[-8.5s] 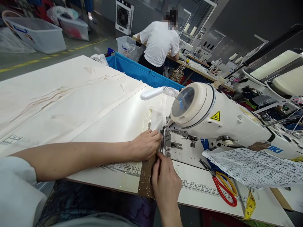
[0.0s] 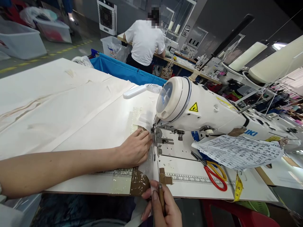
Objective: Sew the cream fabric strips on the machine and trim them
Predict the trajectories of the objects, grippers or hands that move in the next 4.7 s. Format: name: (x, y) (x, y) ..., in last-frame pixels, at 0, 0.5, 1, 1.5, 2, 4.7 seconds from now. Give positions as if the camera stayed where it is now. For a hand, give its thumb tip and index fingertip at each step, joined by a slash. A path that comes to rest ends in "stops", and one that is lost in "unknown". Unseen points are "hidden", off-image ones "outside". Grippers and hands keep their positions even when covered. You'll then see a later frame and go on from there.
wooden-handled awl: (160, 192) (161, 183) (162, 185) (159, 151) (157, 149) hidden
cream fabric strip: (149, 169) (152, 170) (150, 171) (151, 151) (149, 146) (145, 196)
left hand: (149, 151)/(153, 142) (148, 147)/(153, 141) (148, 134)/(150, 135) (152, 133)/(150, 136) (153, 133)/(150, 135) (146, 140)/(153, 138)
right hand: (154, 189)/(150, 181) (155, 183)/(150, 175) (158, 182)/(151, 171) (161, 158)/(157, 149) (159, 155)/(155, 147) unknown

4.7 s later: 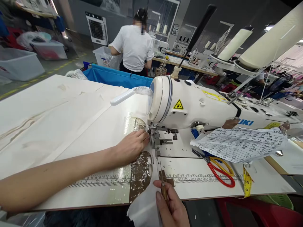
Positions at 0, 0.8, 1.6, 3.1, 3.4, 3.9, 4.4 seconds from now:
wooden-handled awl: hidden (160, 165) (159, 159) (155, 154) (155, 153) (154, 152) (154, 150)
cream fabric strip: (146, 203) (146, 182) (145, 173) (142, 157) stops
left hand: (143, 143)/(150, 141) (142, 141)/(149, 142) (142, 143)/(148, 141) (147, 134)/(146, 137) stops

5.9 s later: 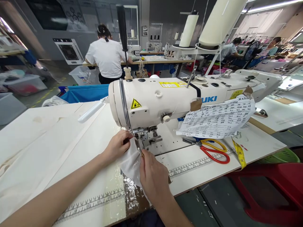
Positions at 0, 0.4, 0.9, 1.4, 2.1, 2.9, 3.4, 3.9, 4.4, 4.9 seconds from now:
wooden-handled awl: (141, 152) (141, 152) (154, 183) (177, 208) (152, 181) (149, 180) (145, 177) (142, 171) (143, 169) (148, 178)
cream fabric strip: (132, 163) (132, 163) (139, 182) (143, 184) (139, 187) (139, 185) (139, 183) (137, 174) (133, 169) (136, 167)
left hand: (130, 140)/(133, 140) (130, 140)/(132, 142) (131, 150)/(138, 146) (135, 157)/(139, 147) (134, 159)/(140, 148) (135, 159)/(139, 146) (136, 162)/(140, 149) (135, 161)/(140, 149) (130, 149)/(136, 143) (138, 161)/(140, 152)
right hand: (144, 157)/(141, 151) (145, 157)/(141, 150) (154, 188)/(149, 185) (177, 211)/(169, 207) (147, 184)/(148, 182) (149, 184)/(146, 172) (148, 182)/(143, 172) (146, 177)/(141, 168) (142, 172)/(138, 166) (146, 180)/(143, 173)

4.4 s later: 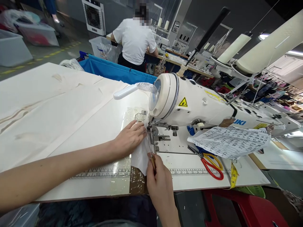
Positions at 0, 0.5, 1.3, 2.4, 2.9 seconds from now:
wooden-handled awl: (152, 159) (155, 168) (170, 172) (150, 163) (147, 157)
cream fabric strip: (141, 156) (145, 155) (142, 128) (140, 121) (140, 119)
left hand: (141, 138)/(147, 134) (146, 151)/(149, 143) (146, 154)/(150, 143) (145, 145)/(147, 139) (145, 143)/(147, 138)
right hand: (152, 162)/(147, 155) (155, 170)/(150, 162) (166, 171)/(162, 165) (148, 160)/(144, 153) (146, 155)/(144, 150)

